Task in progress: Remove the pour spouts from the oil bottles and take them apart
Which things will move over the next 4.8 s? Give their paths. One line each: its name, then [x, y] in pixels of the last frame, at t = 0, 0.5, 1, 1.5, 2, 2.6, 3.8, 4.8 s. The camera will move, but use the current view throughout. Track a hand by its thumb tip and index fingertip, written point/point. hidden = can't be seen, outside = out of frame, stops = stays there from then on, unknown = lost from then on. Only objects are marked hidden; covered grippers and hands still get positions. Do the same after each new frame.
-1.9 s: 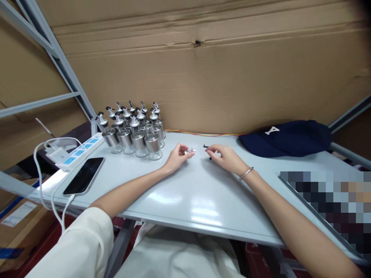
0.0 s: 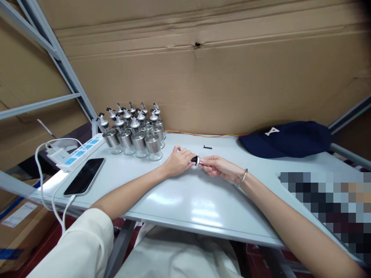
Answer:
silver pour spout body: [199, 161] [195, 155] [195, 156] [197, 159] [199, 168] [191, 164] [194, 158] [183, 155]
black spout stopper: [194, 161] [191, 154] [191, 156] [193, 158] [194, 166] [184, 143] stops
left hand: [195, 163]/[193, 158] [191, 151]/[189, 160] [193, 149]/[188, 161] [191, 154]/[189, 160] [190, 170]/[193, 162] [183, 144]/[184, 142] [190, 164]/[192, 159] [184, 158]/[185, 142]
right hand: [199, 160]/[200, 168] [195, 156]/[198, 164] [198, 159]/[199, 161] [197, 155]/[200, 166] [195, 167]/[207, 172] [193, 163]/[195, 169] [203, 158]/[201, 158] [212, 157]/[209, 148]

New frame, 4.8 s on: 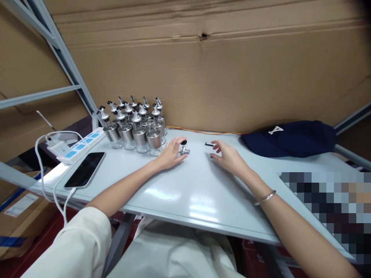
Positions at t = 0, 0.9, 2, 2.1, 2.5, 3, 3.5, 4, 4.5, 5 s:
glass oil bottle with steel sleeve: [154, 141] [154, 141] [159, 142] [160, 142] [165, 149] [173, 152] [173, 157] [173, 160] [159, 147] [156, 143]
silver pour spout body: hidden hidden [155, 118] [157, 118] [164, 124] [174, 128] [173, 130] [171, 130] [187, 130] [194, 156]
black spout stopper: hidden hidden hidden hidden hidden hidden hidden hidden [184, 136] [192, 161]
black spout lever: hidden hidden hidden hidden [164, 119] [175, 122] [174, 124] [173, 124] [192, 122] [197, 150]
left hand: [185, 154]/[186, 139] [139, 117]/[131, 110] [159, 116]/[152, 114] [160, 118]/[156, 119] [168, 125]/[168, 129] [176, 131]/[179, 131] [177, 134]/[176, 127] [180, 135]/[176, 141] [161, 122]/[159, 126] [161, 127]/[159, 125]
right hand: [213, 154]/[210, 145] [216, 147]/[214, 136] [215, 148]/[213, 137] [214, 148]/[212, 137] [210, 148]/[209, 138] [178, 127]/[173, 130] [172, 128]/[166, 128] [169, 126]/[164, 130] [188, 124]/[184, 128] [195, 153]/[194, 151]

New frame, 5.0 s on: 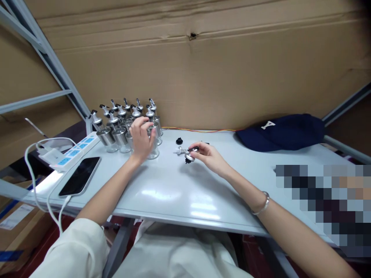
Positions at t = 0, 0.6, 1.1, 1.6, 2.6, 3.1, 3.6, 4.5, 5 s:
silver pour spout body: [190, 156] [186, 161] [184, 164] [187, 172] [188, 173] [188, 174] [190, 172] [183, 163] [178, 157]
black spout lever: [193, 150] [189, 158] [186, 159] [188, 164] hidden hidden hidden [193, 162] [191, 158]
left hand: [155, 129]/[154, 126] [194, 166]/[190, 155] [193, 168]/[188, 167] [195, 180]/[186, 178] [197, 180]/[197, 182] [197, 181]/[196, 182] [200, 179]/[192, 180] [194, 168]/[192, 168] [189, 160]/[186, 162]
right hand: [190, 153]/[190, 150] [192, 160]/[187, 161] [189, 161]/[184, 160] [185, 169]/[189, 164] [185, 167]/[195, 169] [187, 167]/[196, 170] [194, 154]/[199, 170] [193, 155]/[197, 162] [195, 156]/[202, 165]

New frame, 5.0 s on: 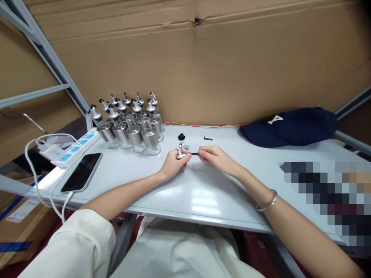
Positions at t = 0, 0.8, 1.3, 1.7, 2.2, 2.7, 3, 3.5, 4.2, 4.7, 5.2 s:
silver pour spout body: [180, 153] [180, 152] [180, 152] [181, 153] [181, 153] [182, 153] [182, 154] [184, 155] [186, 158] [189, 156] [190, 158]
black spout lever: [194, 154] [194, 153] [206, 139] [212, 143] [210, 144] [209, 144] [211, 143] [212, 142] hidden hidden hidden
left hand: [192, 156]/[188, 158] [193, 155]/[190, 154] [191, 153]/[187, 154] [193, 154]/[188, 155] [193, 155]/[188, 155] [193, 155]/[189, 156] [194, 156]/[189, 156] [195, 158]/[191, 158] [196, 165]/[193, 164] [193, 151]/[191, 156] [193, 152]/[193, 158]
right hand: [198, 152]/[206, 161] [195, 155]/[195, 156] [210, 142]/[208, 144] [219, 143]/[214, 144] [212, 144]/[209, 137] [215, 146]/[209, 147] [215, 145]/[210, 145] [215, 145]/[210, 144] [193, 152]/[185, 150] [193, 152]/[190, 153] [194, 151]/[196, 160]

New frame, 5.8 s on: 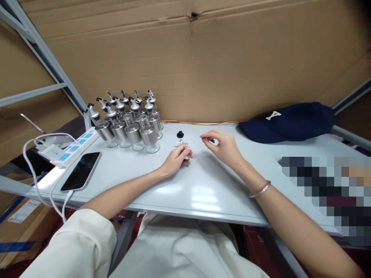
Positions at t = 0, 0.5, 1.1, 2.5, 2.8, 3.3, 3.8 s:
silver pour spout body: [187, 156] [188, 157] [187, 157] [188, 158] [188, 156] [185, 159] [192, 149]
small black spout tip cap: [202, 138] [212, 145] [211, 147] [211, 151] hidden hidden hidden
left hand: [191, 148]/[191, 155] [192, 148]/[190, 156] [192, 148]/[190, 156] [193, 149]/[191, 157] [192, 148]/[191, 157] [188, 146]/[187, 152] [189, 153]/[189, 148]
right hand: [205, 139]/[200, 140] [217, 146]/[212, 147] [214, 145]/[211, 145] [213, 148]/[210, 149] [195, 149]/[196, 151] [188, 158]/[189, 159] [195, 147]/[197, 149]

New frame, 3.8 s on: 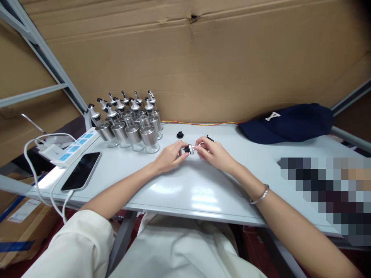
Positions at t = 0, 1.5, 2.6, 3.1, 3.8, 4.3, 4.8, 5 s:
silver pour spout body: [191, 149] [189, 149] [194, 152] [189, 153] [198, 135] [195, 138] [183, 153] [189, 150]
black spout stopper: [187, 149] [185, 149] [189, 151] [184, 151] [177, 129] [175, 133] [174, 136] [173, 138]
left hand: [188, 154]/[188, 148] [187, 141]/[183, 154] [189, 155]/[186, 150] [180, 153]/[180, 150] [176, 133]/[174, 135] [172, 135]/[175, 139] [184, 139]/[185, 139] [188, 149]/[189, 147]
right hand: [195, 147]/[197, 149] [191, 152]/[193, 155] [194, 148]/[196, 159] [187, 155]/[195, 165] [203, 139]/[195, 134] [202, 140]/[196, 139] [188, 157]/[181, 149] [189, 157]/[184, 146]

